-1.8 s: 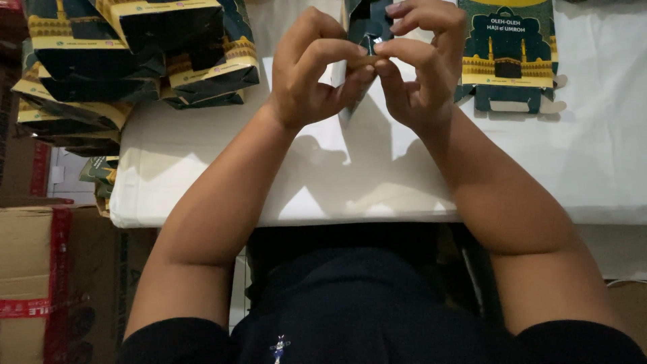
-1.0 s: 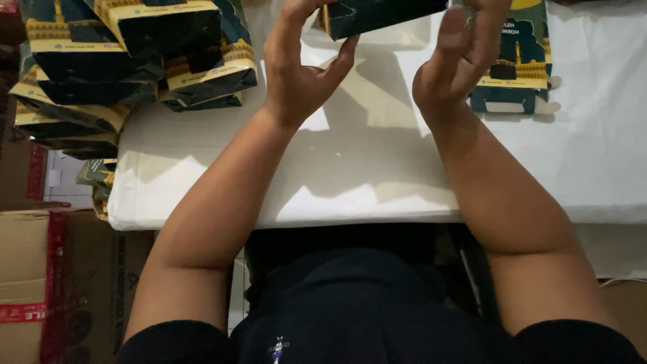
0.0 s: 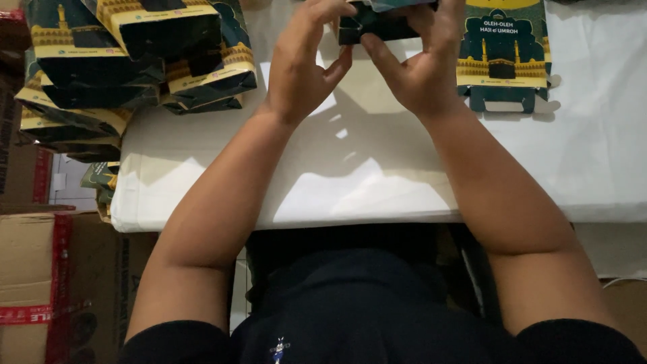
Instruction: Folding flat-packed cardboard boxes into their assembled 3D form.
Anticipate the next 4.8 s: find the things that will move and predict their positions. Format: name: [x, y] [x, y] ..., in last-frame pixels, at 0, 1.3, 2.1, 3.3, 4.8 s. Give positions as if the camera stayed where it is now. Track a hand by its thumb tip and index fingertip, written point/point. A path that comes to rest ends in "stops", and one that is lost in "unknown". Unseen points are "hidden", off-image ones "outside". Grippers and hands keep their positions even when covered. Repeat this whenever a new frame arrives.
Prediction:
green and gold cardboard gift box: [386, 20] [373, 24] [349, 24] [361, 22] [377, 48]
left hand: [344, 42]/[349, 13] [354, 39]/[356, 23] [349, 44]/[354, 21] [341, 22]/outside [371, 84]/[361, 35]
right hand: [366, 35]/[392, 0] [380, 22]/[383, 20] [371, 38]/[372, 19] [397, 22]/outside [445, 95]/[400, 17]

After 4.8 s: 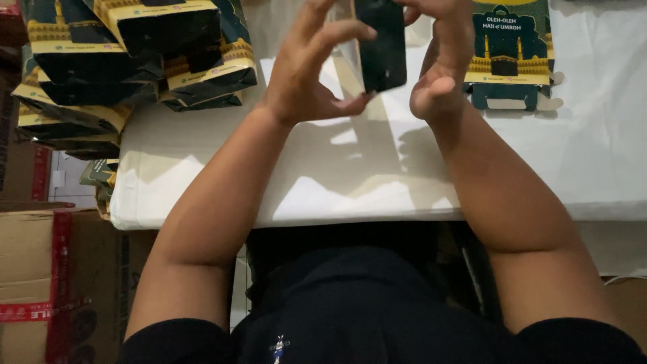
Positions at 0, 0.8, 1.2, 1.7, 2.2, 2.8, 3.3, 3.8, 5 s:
green and gold cardboard gift box: [378, 44] [375, 37] [376, 27] [363, 19] [378, 30] [375, 33] [335, 9] [368, 14] [349, 25]
left hand: [372, 81]/[362, 31] [361, 66]/[349, 22] [374, 64]/[360, 3] [345, 46]/outside [370, 114]/outside [360, 64]/[350, 32] [327, 20]/outside [335, 16]/outside [366, 52]/outside
right hand: [448, 92]/[402, 12] [382, 33]/[410, 10] [373, 47]/outside [373, 46]/outside [385, 111]/[455, 12] [381, 70]/[411, 10] [371, 36]/outside outside [387, 23]/outside

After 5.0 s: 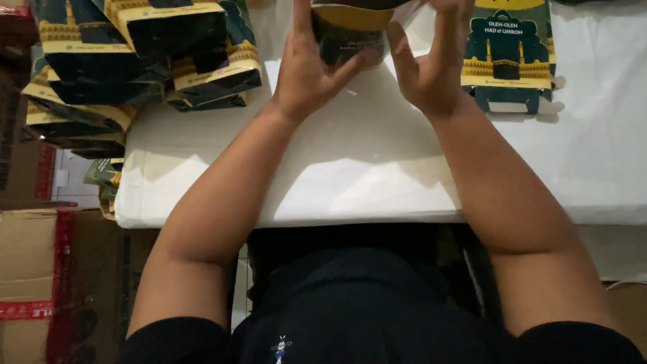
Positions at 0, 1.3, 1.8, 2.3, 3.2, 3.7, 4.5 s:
green and gold cardboard gift box: [354, 28] [357, 38] [355, 37] [357, 36] [370, 41] [366, 36] [357, 43]
left hand: [370, 55]/outside [345, 31]/[338, 25] [341, 24]/[334, 17] [342, 28]/[324, 17] [354, 39]/[349, 35] [346, 34]/[348, 16] [335, 37]/outside
right hand: [392, 27]/outside [375, 37]/[386, 18] [383, 23]/[400, 4] [385, 24]/[408, 12] [426, 27]/[413, 34] [412, 25]/[415, 14] [380, 30]/[390, 1]

